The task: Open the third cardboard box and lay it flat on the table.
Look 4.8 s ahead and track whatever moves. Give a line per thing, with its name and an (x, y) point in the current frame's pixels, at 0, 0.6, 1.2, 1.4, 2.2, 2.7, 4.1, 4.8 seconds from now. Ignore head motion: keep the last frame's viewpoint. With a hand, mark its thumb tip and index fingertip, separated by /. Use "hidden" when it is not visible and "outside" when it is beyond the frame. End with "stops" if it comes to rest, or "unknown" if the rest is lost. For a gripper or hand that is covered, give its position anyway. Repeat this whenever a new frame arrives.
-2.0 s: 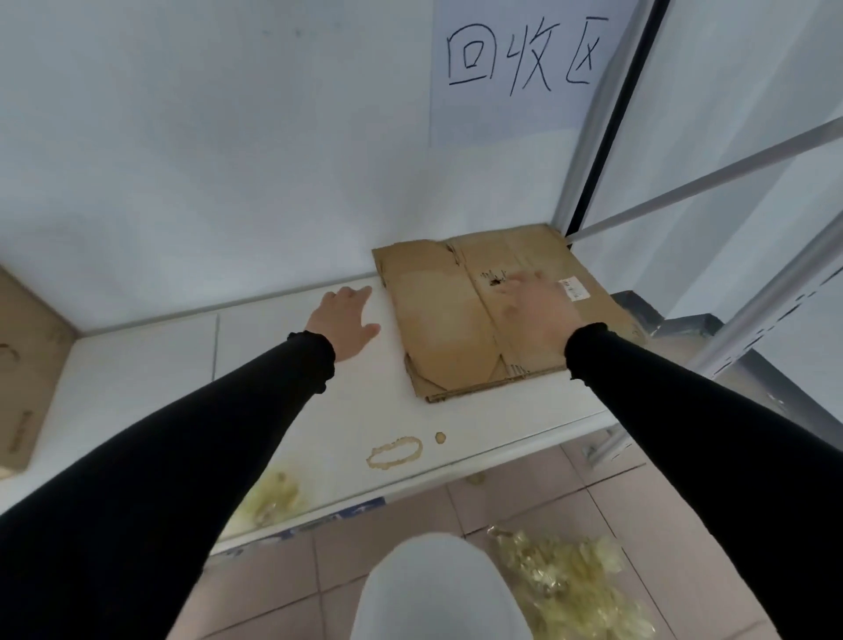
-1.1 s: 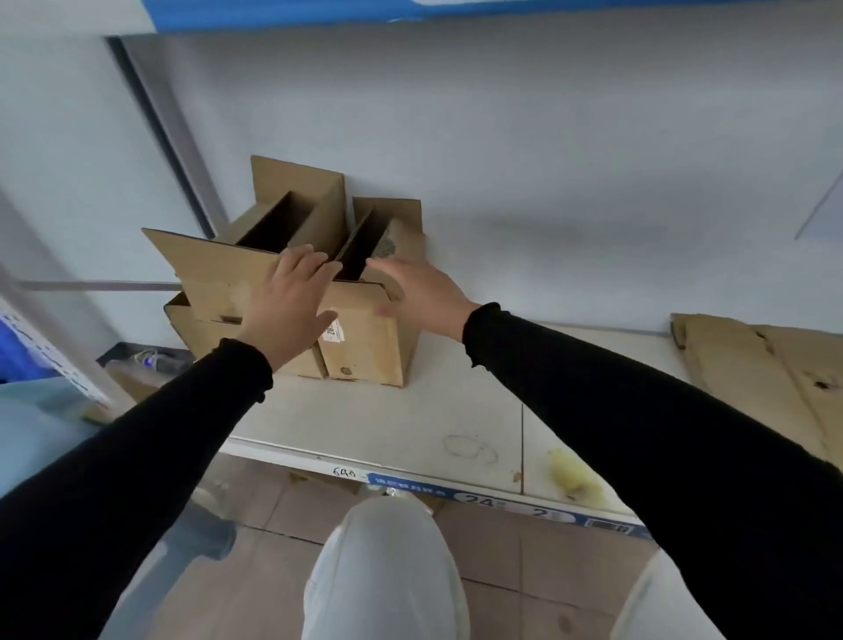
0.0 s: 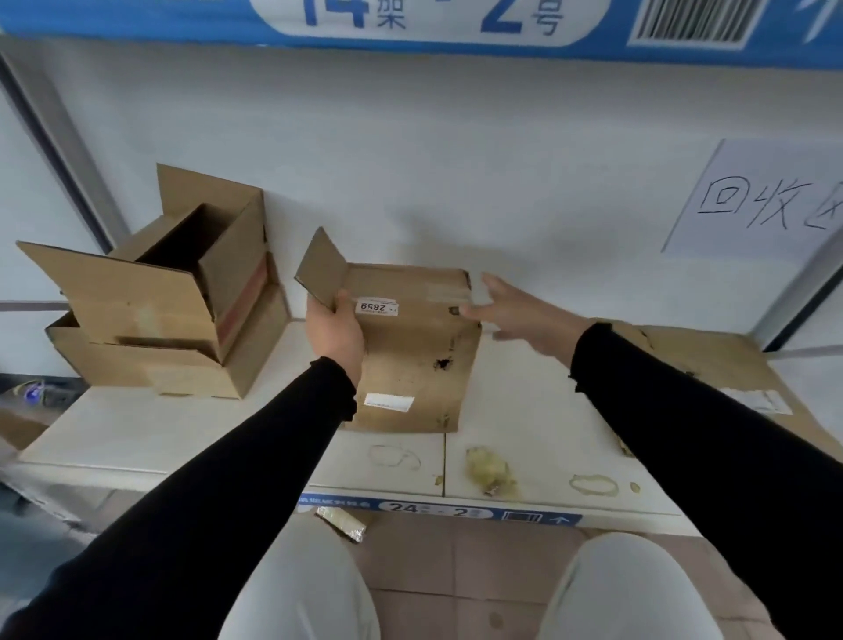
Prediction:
small brown cardboard box with 2859 label: (402, 346) (398, 347) (391, 350) (392, 350) (393, 348) (400, 319) (411, 368) (414, 371)
strip of clear packing tape: hidden (441, 293) (441, 293) (436, 295) (475, 302) (415, 210) (474, 284) (489, 294)
left hand: (344, 292)/(333, 279) (451, 303)/(422, 254) (436, 317)/(402, 277) (437, 315)/(403, 276) (437, 314)/(403, 275) (406, 255)/(375, 210) (383, 335)/(371, 312) (388, 335)/(373, 312)
right hand: (458, 305)/(477, 278) (457, 319)/(462, 297) (450, 306)/(453, 294) (455, 295)/(463, 302) (487, 304)/(481, 298) (431, 210)/(419, 221) (491, 285)/(491, 277) (496, 290)/(495, 300)

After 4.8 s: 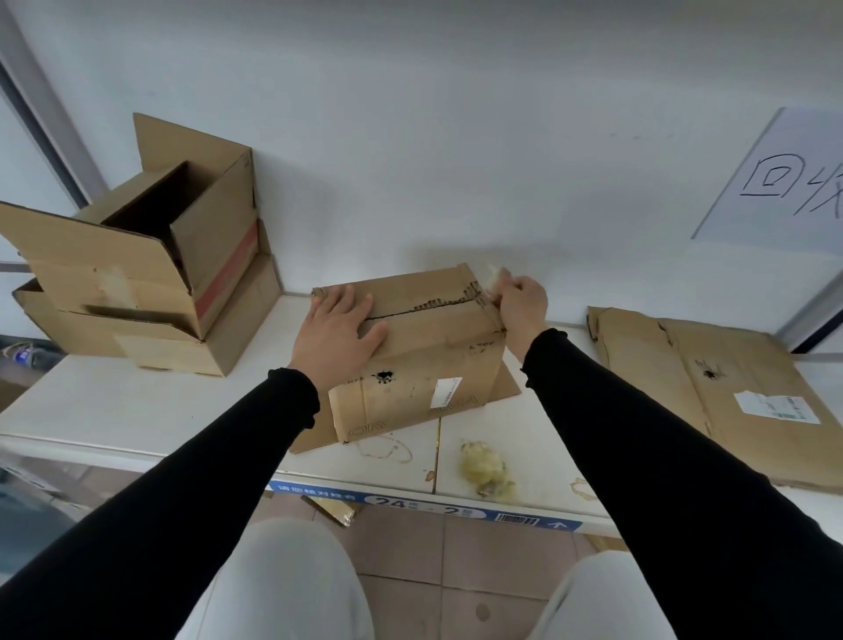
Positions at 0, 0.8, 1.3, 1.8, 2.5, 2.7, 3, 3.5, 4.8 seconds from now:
small brown cardboard box with 2859 label: (412, 354) (413, 352) (415, 353) (415, 350) (415, 350) (414, 351) (413, 352) (405, 351) (393, 338)
strip of clear packing tape: (497, 278) hidden hidden hidden (481, 446) (472, 468) (473, 474) hidden hidden
left hand: (381, 318)/(366, 292) (382, 317)/(369, 290) (383, 320)/(369, 293) (382, 320)/(368, 293) (387, 318)/(364, 296) (386, 319)/(364, 300) (382, 319)/(363, 305) (368, 314)/(355, 274) (344, 277)/(347, 224)
right hand: (504, 274)/(503, 285) (501, 310)/(498, 314) (494, 313)/(493, 312) (503, 329)/(505, 320) (480, 441)/(468, 412) (494, 492)/(470, 473) (483, 472)/(478, 474) (475, 298)/(463, 278) (403, 314)/(426, 348)

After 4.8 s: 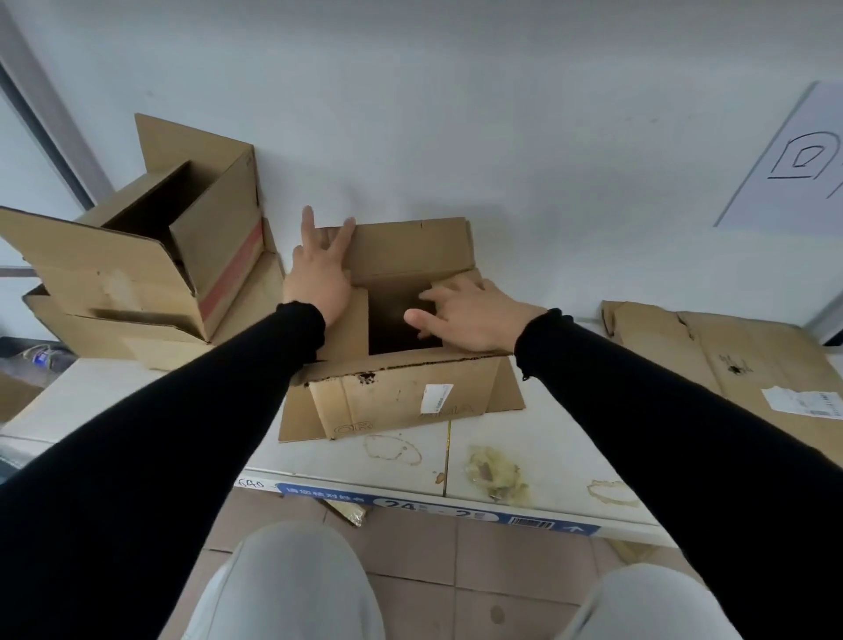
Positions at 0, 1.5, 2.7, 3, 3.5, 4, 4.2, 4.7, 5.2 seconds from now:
small brown cardboard box with 2859 label: (399, 337) (440, 391) (416, 368) (414, 371) (418, 372) (425, 385) (443, 388) (726, 379) (820, 388)
left hand: (348, 275)/(350, 220) (391, 439)/(416, 413) (384, 358)/(367, 328) (384, 356)/(369, 329) (388, 430)/(384, 382) (371, 408)/(334, 371) (345, 396)/(327, 358) (509, 336)/(494, 298) (668, 381)/(642, 343)
right hand: (408, 312)/(433, 347) (545, 407)/(564, 401) (462, 346)/(479, 321) (452, 352)/(464, 329) (432, 414)/(433, 369) (496, 403)/(520, 375) (517, 396)/(529, 354) (724, 380)/(736, 349) outside

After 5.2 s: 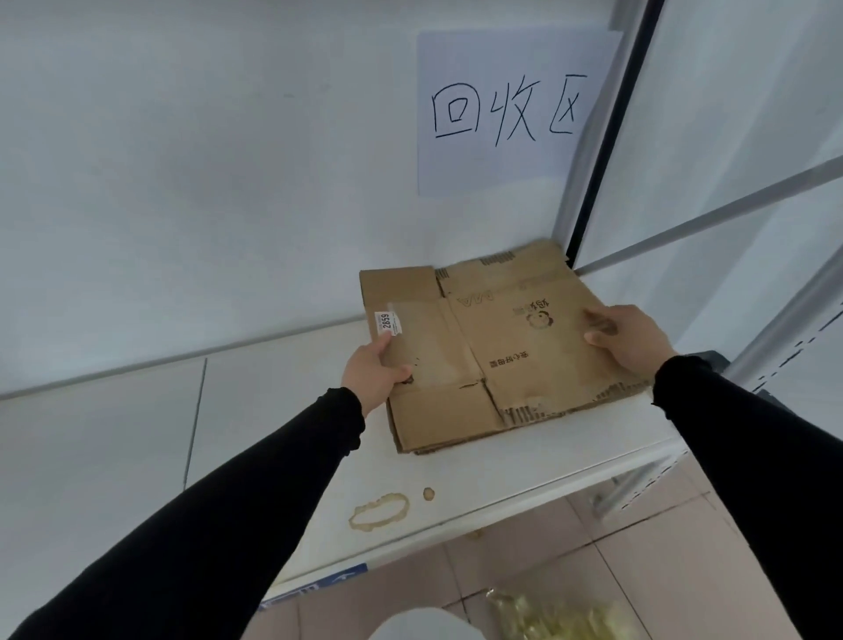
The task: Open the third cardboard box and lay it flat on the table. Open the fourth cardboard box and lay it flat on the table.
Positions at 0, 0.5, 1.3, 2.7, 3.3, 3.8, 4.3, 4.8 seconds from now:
cardboard box with red stripe: outside outside outside (118, 359) (84, 438) (71, 448) (63, 448) (90, 378)
strip of clear packing tape: hidden hidden hidden (3, 496) outside outside (45, 354) outside
left hand: (412, 367)/(388, 332) (401, 370)/(391, 334) outside outside outside outside outside outside
right hand: (585, 337)/(585, 314) (579, 349)/(572, 340) outside outside outside/(3, 357) outside (98, 361)/(43, 365) outside

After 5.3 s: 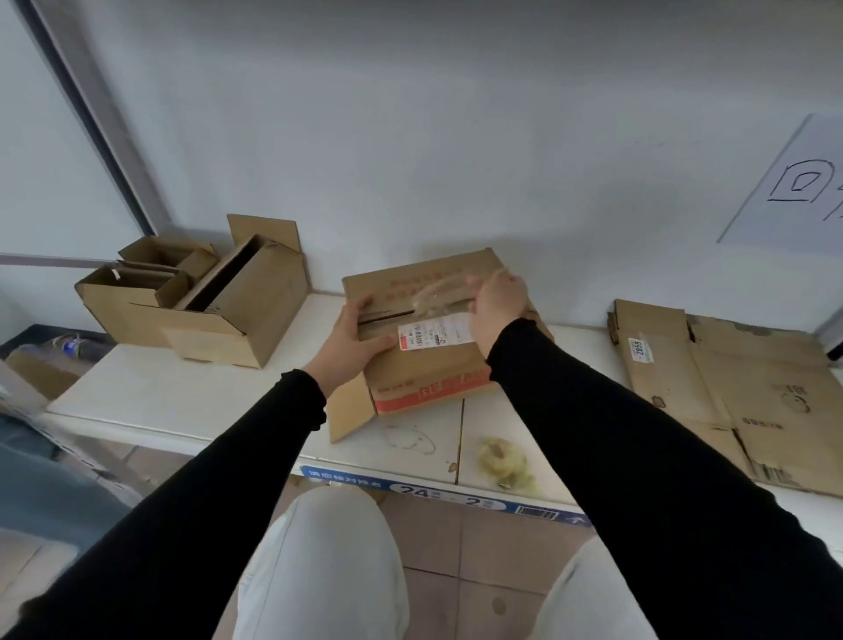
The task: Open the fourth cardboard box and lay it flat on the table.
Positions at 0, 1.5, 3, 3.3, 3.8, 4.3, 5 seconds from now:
cardboard box with red stripe: (428, 337) (437, 356) (446, 358) stops
strip of clear packing tape: (444, 293) hidden (509, 325) (509, 327) (529, 357) (484, 463) hidden
left hand: (397, 335)/(371, 297) (418, 341)/(403, 320) stops
right hand: (502, 274)/(488, 274) (463, 320)/(472, 324) (518, 313)/(508, 336) (514, 323)/(507, 330) (530, 358)/(544, 346) (495, 491)/(483, 458) (510, 417)/(520, 398)

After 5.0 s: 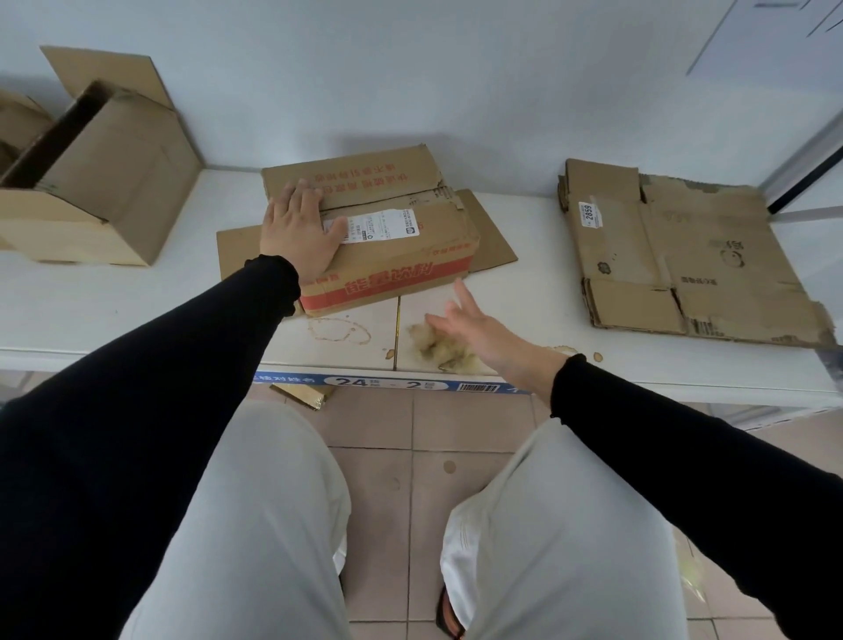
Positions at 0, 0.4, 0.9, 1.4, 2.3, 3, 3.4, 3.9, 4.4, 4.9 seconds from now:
cardboard box with red stripe: (371, 234) (372, 228) (357, 216) (341, 205) (339, 198) (372, 145) (349, 215) (339, 256) (344, 260) (347, 263)
left hand: (341, 216)/(315, 191) (347, 216)/(309, 173) (311, 156)/(304, 128) (266, 82)/(267, 77) (238, 139)/(230, 105) (243, 147)/(271, 93) (267, 290)/(305, 242) (306, 316)/(310, 276) (343, 272)/(333, 235) (319, 233)/(285, 201)
right hand: (446, 294)/(459, 273) (459, 209)/(451, 200) (464, 163)/(455, 160) (471, 132)/(407, 186) (461, 122)/(447, 143) (620, 75)/(552, 105) (506, 259)/(527, 244) (463, 267)/(466, 245) (363, 276)/(369, 238) (394, 245)/(422, 213)

